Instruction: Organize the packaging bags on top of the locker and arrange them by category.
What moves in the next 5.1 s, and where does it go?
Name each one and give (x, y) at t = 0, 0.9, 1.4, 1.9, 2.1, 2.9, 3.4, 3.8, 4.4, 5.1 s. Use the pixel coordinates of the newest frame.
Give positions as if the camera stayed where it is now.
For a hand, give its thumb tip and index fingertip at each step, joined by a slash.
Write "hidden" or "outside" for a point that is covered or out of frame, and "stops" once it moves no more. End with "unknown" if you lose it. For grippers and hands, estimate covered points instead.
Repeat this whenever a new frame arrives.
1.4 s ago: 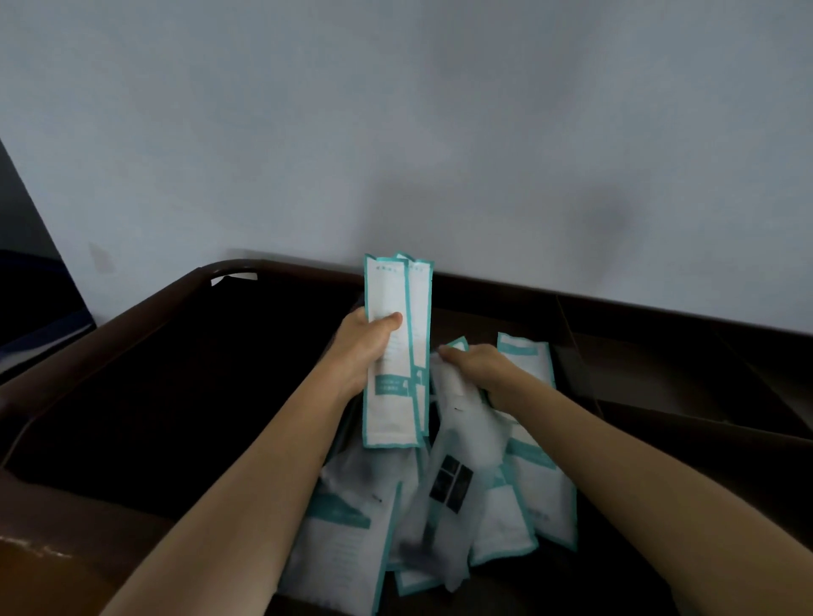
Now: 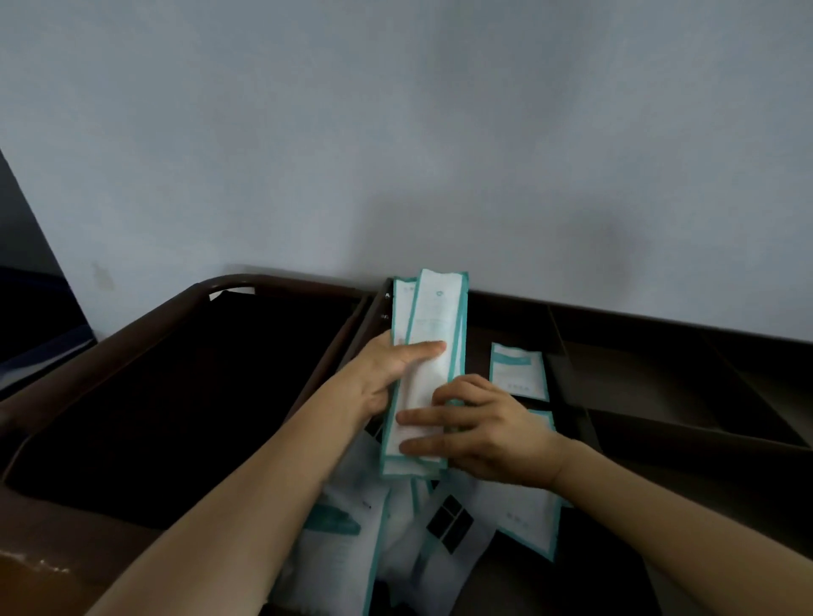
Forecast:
bunch of long white-and-teal packets: (399, 378) (356, 354) (364, 357) (364, 362) (371, 362) (388, 376) (386, 375) (389, 380) (458, 400) outside
puffy long white-and-teal packet: (429, 365) (383, 337) (388, 341) (389, 349) (400, 349) (419, 366) (418, 364) (419, 371) (498, 384) outside
flat long white-and-teal packet: (401, 514) (401, 514) (393, 484) (443, 392) (465, 384) (487, 405) (496, 305) (471, 383) (461, 398) (450, 413)
flat long white-and-teal packet: hidden (420, 487) (419, 484) (464, 413) (478, 414) (451, 399) (514, 386) stops
translucent bag with black logo: (447, 523) (447, 523) (447, 523) (446, 499) (456, 507) (454, 586) (454, 586) (454, 586) (454, 586) hidden
left hand: (442, 346)/(444, 341) (382, 319)/(374, 307) (392, 328)/(378, 313) (395, 336)/(382, 318) (405, 338)/(395, 319) (428, 356)/(423, 334) (426, 349)/(419, 329) (429, 356)/(421, 335) (506, 366)/(481, 343) outside
right hand: (432, 438)/(399, 434) (400, 423)/(392, 378) (395, 391)/(397, 381) (477, 332)/(477, 335) (506, 315)/(501, 323) (481, 333)/(503, 354) (517, 306)/(514, 302) (484, 377)/(476, 376) (495, 376)/(497, 371) outside

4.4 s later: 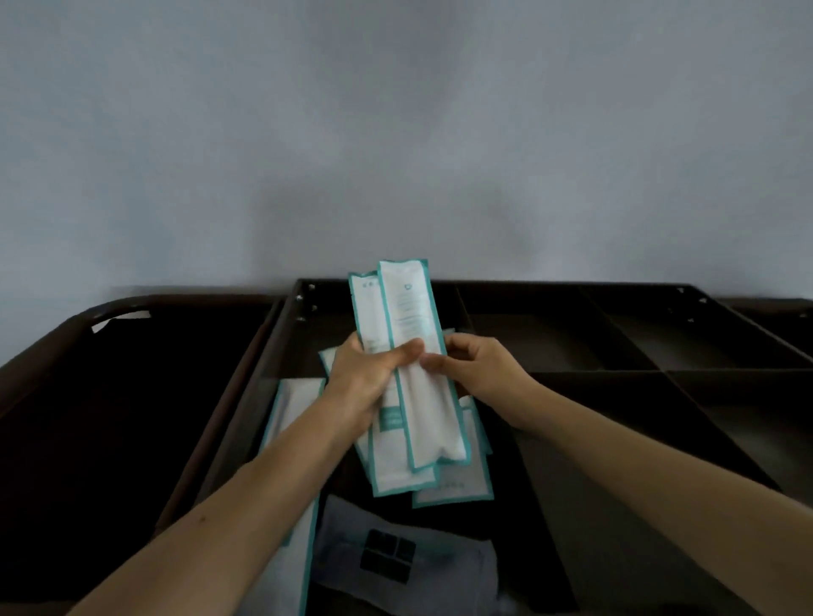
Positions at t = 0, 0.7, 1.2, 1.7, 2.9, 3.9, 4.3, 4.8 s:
bunch of long white-and-teal packets: (386, 385) (676, 357) (671, 346) (661, 345) (654, 344) (647, 336) (627, 332) (615, 334)
puffy long white-and-teal packet: (423, 363) (732, 346) (742, 334) (681, 335) (688, 330) (670, 313) (663, 323) (660, 336)
narrow white-and-teal packet: hidden hidden (708, 332) (693, 327) (675, 294) (662, 285) (638, 327) (639, 333)
flat long white-and-teal packet: (397, 381) (393, 399) stops
left hand: (425, 346)/(403, 327) (703, 320)/(691, 315) (680, 319)/(674, 315) (663, 314)/(670, 308) (662, 287)/(662, 299) (655, 305)/(654, 301) (635, 305)/(643, 306) (622, 305)/(631, 307)
right hand: (416, 356)/(418, 352) (716, 333)/(731, 336) (717, 313)/(702, 322) (658, 329)/(660, 312) (673, 310)/(661, 312) (655, 305)/(645, 304) (650, 324)/(644, 313) (644, 342)/(648, 338)

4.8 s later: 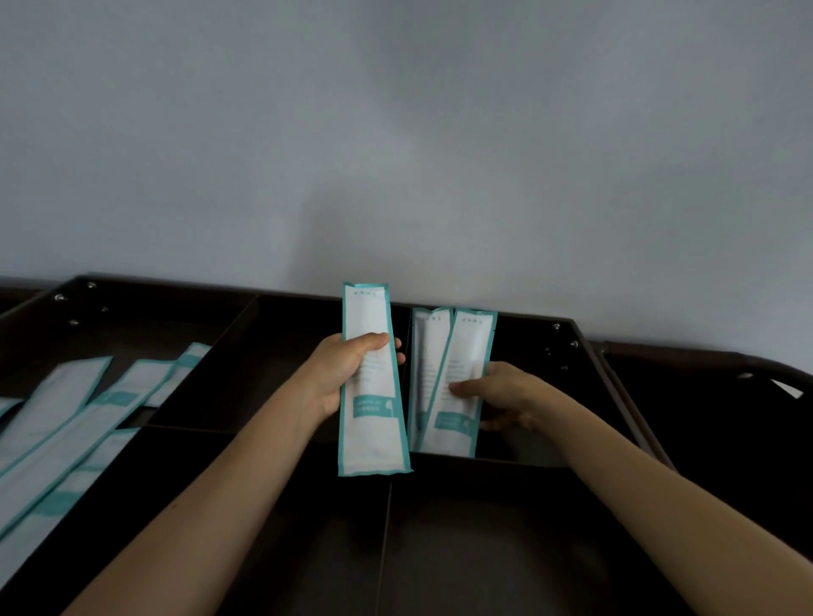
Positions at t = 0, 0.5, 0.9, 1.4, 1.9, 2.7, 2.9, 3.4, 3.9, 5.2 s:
bunch of long white-and-teal packets: (372, 378) (361, 366) (368, 373) (371, 375) (380, 381) (388, 390) (385, 387) (388, 388) (437, 370) (464, 387)
puffy long white-and-teal packet: (461, 384) (462, 387) (468, 390) (483, 387) (477, 384) (485, 402) (485, 399) (479, 402) (506, 366) (506, 366)
narrow white-and-teal packet: (431, 377) (431, 374) (434, 381) (441, 394) stops
left hand: (392, 339)/(405, 343) (378, 326)/(389, 331) (382, 334)/(394, 340) (384, 334)/(399, 342) (389, 336)/(404, 344) (403, 345)/(407, 351) (401, 342)/(406, 348) (403, 340)/(409, 350) (433, 318)/(448, 325) (393, 341)/(404, 330)
right hand: (448, 389)/(449, 385) (447, 402)/(446, 391) (454, 398)/(452, 386) (473, 396)/(465, 387) (463, 380)/(449, 375) (476, 402)/(475, 399) (485, 403)/(495, 408) (486, 409)/(493, 412) (445, 371)/(442, 386) (454, 351)/(453, 348)

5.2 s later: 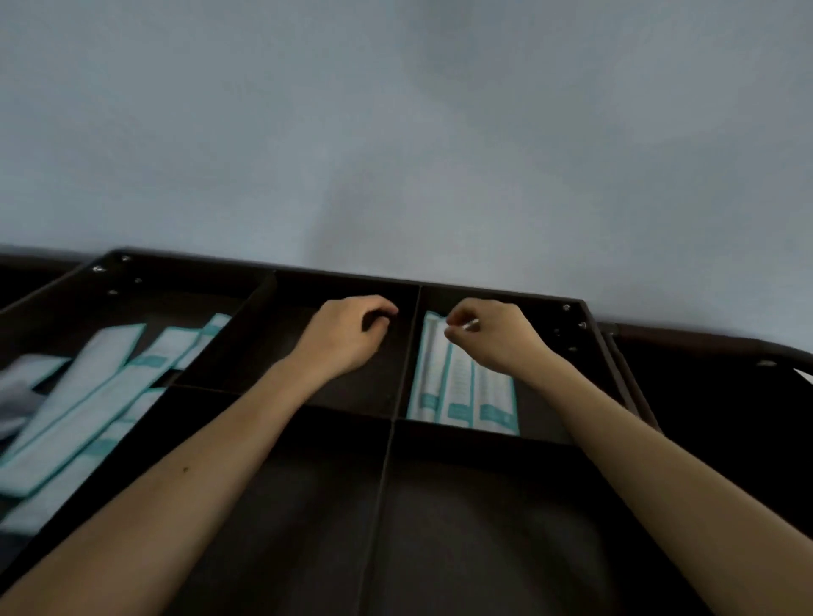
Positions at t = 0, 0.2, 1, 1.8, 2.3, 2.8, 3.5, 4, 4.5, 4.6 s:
flat long white-and-teal packet: (102, 406) (102, 406) (102, 406) (105, 421) (92, 428) (156, 425) (116, 403) (104, 388) (98, 405) (96, 405)
flat long white-and-teal packet: (76, 384) (76, 384) (76, 384) (76, 384) (76, 384) (79, 443) (38, 393) outside (44, 375) (42, 381)
left hand: (386, 316)/(398, 306) (275, 340)/(283, 322) (36, 419)/(38, 377) (72, 395)/(82, 364) (63, 394)/(87, 377) (40, 457)/(97, 406) outside/(14, 399) outside outside outside
right hand: (446, 326)/(446, 324) (341, 329)/(340, 320) (59, 419)/(108, 375) (82, 406)/(105, 363) (92, 373)/(149, 323) (119, 369)/(135, 359) (109, 344)/(102, 345) (111, 327)/(97, 326) (104, 339)/(87, 337) (102, 340)/(85, 338)

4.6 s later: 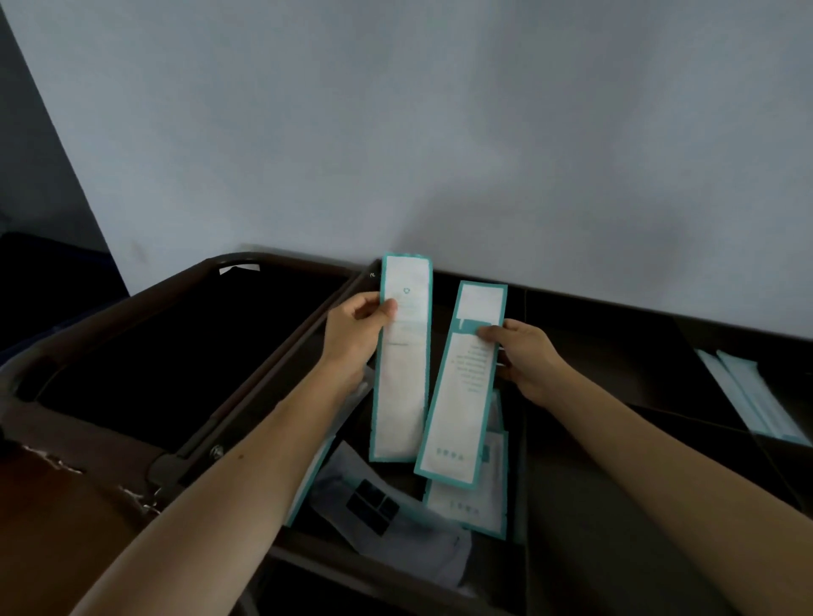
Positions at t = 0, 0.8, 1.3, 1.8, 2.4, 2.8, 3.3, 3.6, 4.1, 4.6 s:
flat long white-and-teal packet: (462, 384) (461, 392) (480, 386) (497, 342) (443, 314) (394, 285) (443, 349) (451, 347) (687, 356) outside
flat long white-and-teal packet: (401, 358) (415, 324) (400, 313) (379, 309) (384, 307) (353, 287) (405, 320) (416, 317) (674, 351) outside
left hand: (393, 302)/(392, 295) (425, 335)/(409, 303) (407, 334)/(407, 315) (389, 327)/(389, 310) (394, 318)/(400, 309) (371, 305)/(375, 293) (410, 330)/(417, 315) (415, 329)/(421, 321) (614, 350)/(611, 333) outside
right hand: (474, 331)/(472, 328) (472, 335)/(467, 329) (478, 329)/(476, 331) (529, 307)/(536, 313) (440, 344)/(439, 329) (480, 332)/(464, 308) (450, 323)/(442, 347) (448, 336)/(445, 357) (652, 346)/(640, 350) outside

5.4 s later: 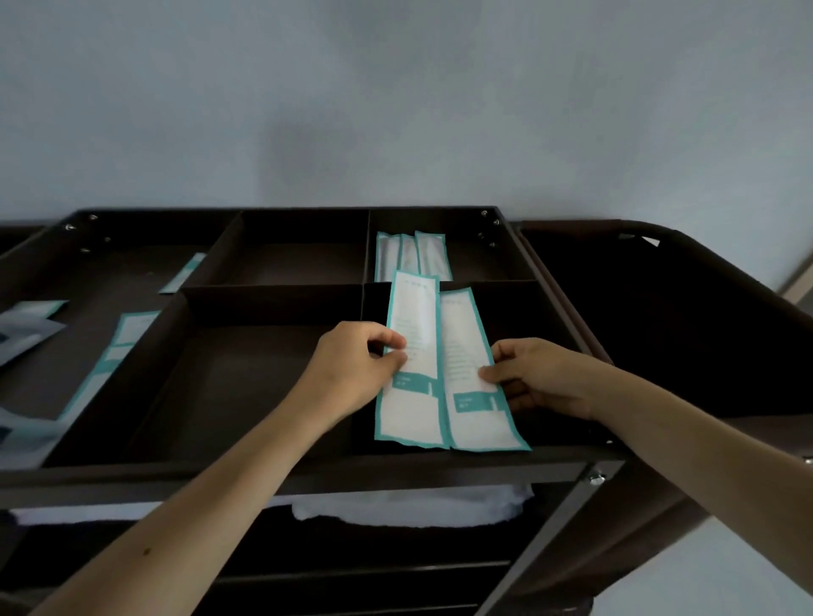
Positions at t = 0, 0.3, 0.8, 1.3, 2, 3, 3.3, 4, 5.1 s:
flat long white-and-teal packet: (474, 370) (469, 380) (460, 383) (458, 386) (461, 395) hidden hidden hidden hidden
flat long white-and-teal packet: (413, 359) (417, 370) (410, 382) (411, 388) (414, 401) hidden hidden hidden hidden
translucent bag with black logo: (23, 337) (23, 337) (23, 337) (23, 337) (23, 337) (23, 337) (1, 355) (54, 345) outside
long white packet with teal edges: (36, 310) (36, 310) (36, 310) (36, 310) (36, 310) (36, 310) (36, 310) (36, 310) (5, 271)
left hand: (405, 343)/(406, 333) (422, 362)/(415, 347) (424, 385)/(406, 373) (424, 388)/(434, 363) (238, 332)/(242, 312) outside outside outside outside
right hand: (474, 375)/(476, 371) (473, 388)/(475, 389) (476, 407)/(468, 389) (459, 399)/(457, 362) (270, 330)/(257, 318) outside outside outside outside

